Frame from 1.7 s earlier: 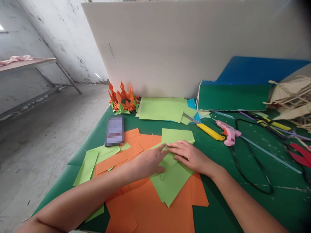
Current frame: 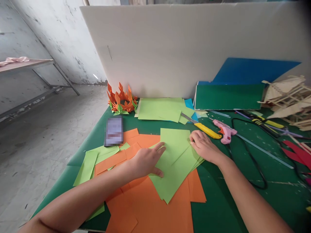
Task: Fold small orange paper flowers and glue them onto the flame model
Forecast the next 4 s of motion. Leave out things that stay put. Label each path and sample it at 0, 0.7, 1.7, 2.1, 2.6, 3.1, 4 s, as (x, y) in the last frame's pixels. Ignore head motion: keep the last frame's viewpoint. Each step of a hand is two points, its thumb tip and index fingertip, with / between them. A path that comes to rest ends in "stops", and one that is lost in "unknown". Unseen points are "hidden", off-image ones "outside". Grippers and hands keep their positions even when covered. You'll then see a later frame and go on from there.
folded light green paper sheet: (173, 146) (172, 144) (172, 146) (172, 146) (174, 144) (168, 152) (167, 156)
left hand: (166, 178)/(168, 151) (164, 177)/(167, 152) (166, 178)/(168, 153) (169, 164)/(166, 143) (169, 161)/(164, 134) (153, 139)/(158, 140) (161, 148)/(168, 149)
right hand: (193, 142)/(193, 143) (168, 167)/(170, 162) (188, 137)/(186, 127) (186, 138)/(185, 125) (188, 136)/(188, 125) (191, 156)/(189, 151) (185, 162)/(184, 163)

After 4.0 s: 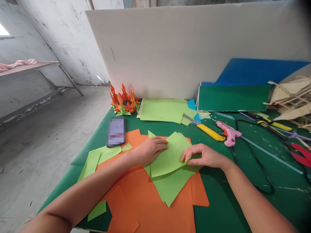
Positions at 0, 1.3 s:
folded light green paper sheet: (169, 157) (171, 150)
right hand: (187, 164)/(186, 165) (179, 149)/(186, 154)

